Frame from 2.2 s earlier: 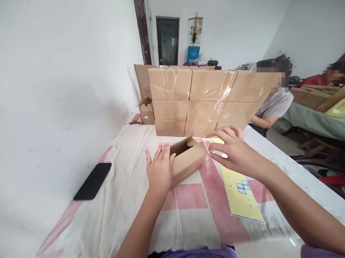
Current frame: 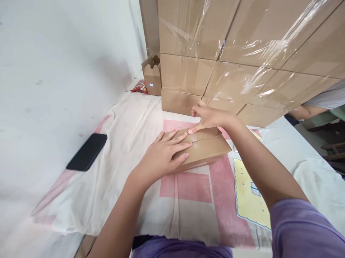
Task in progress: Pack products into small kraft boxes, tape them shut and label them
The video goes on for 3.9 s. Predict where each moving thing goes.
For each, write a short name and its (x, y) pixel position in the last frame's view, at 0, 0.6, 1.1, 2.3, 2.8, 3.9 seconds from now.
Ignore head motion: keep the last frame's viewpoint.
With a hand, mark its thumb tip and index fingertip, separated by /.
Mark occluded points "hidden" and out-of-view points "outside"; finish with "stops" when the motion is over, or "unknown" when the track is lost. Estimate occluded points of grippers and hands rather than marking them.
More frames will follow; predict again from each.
small kraft box: (198, 149) (197, 148) (194, 147) (193, 153) (188, 155) (187, 156)
strip of clear tape: (194, 139) (194, 142) (194, 149) stops
small blue-edged label: hidden hidden hidden (255, 130) (232, 153) (221, 159)
left hand: (187, 154)/(193, 146) (186, 152)/(192, 146) (184, 152)/(190, 145) (177, 153)/(188, 147) (174, 148)/(180, 148) (171, 145)/(174, 146)
right hand: (190, 135)/(195, 120) (196, 145)/(197, 123) (207, 172)/(201, 156) (257, 130)/(255, 132) (230, 160)/(228, 154) (223, 169)/(220, 157)

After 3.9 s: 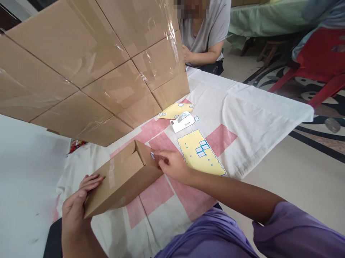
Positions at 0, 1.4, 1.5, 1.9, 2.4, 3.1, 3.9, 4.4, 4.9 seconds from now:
right hand: (161, 161)/(151, 155) (157, 160)/(150, 157) (157, 159)/(150, 158) (158, 158)/(153, 159) (156, 157)/(154, 160) (158, 157)/(157, 160) stops

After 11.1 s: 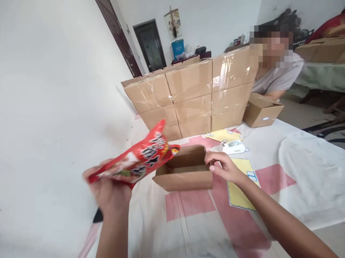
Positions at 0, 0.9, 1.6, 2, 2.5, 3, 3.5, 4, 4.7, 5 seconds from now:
small kraft box: (184, 171) (184, 167) (186, 163) (164, 165) stops
red snack bag: (137, 159) hidden hidden hidden (184, 155) (184, 155) (184, 155) (184, 155) hidden hidden
left hand: (119, 164)/(112, 153) (166, 169)/(159, 156) (193, 173)/(185, 160) (207, 165)/(207, 153) (228, 146)/(222, 141) (226, 143)/(227, 144) (228, 142)/(228, 143) (222, 143)/(220, 148) (215, 144)/(215, 148) (211, 143)/(211, 147)
right hand: (208, 166)/(209, 167) (200, 172)/(199, 156) (228, 143)/(224, 140) (225, 143)/(226, 146) (233, 149)/(228, 137) (238, 151)/(233, 138) (234, 152)/(231, 142) (233, 150)/(231, 142) (236, 144)/(231, 142) (235, 144)/(231, 142)

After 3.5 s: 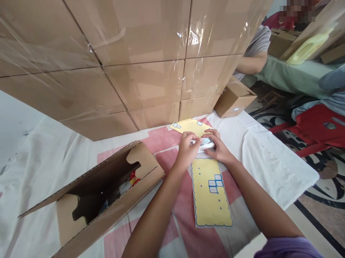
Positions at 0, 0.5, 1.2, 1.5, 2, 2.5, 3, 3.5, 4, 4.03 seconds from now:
strip of clear tape: hidden hidden (187, 144) (184, 143) (187, 145) (186, 143) (184, 144) (184, 154) (173, 200) (172, 201)
left hand: (199, 140)/(199, 142) (192, 142)/(189, 148) (182, 143)/(182, 148) (179, 141)/(178, 146) (183, 145)/(177, 149) (184, 143)/(181, 144) (183, 142)/(180, 139) (184, 157)/(182, 158) (171, 197)/(164, 203) (169, 199)/(161, 206)
right hand: (203, 150)/(201, 139) (203, 150)/(202, 139) (208, 145)/(202, 139) (208, 144)/(202, 140) (205, 143)/(201, 140) (206, 143)/(201, 140) (207, 143)/(201, 141) (208, 144)/(206, 136) (180, 200)/(180, 203) (179, 202)/(178, 206)

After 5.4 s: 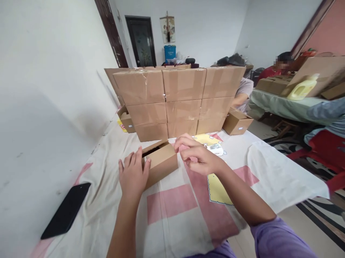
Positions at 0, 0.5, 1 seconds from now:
strip of clear tape: (178, 152) (146, 150) (147, 154)
left hand: (147, 159)/(142, 148) (146, 164)/(145, 151) (144, 167)/(150, 158)
right hand: (188, 161)/(193, 163) (150, 152)/(155, 155) (150, 155)/(154, 156)

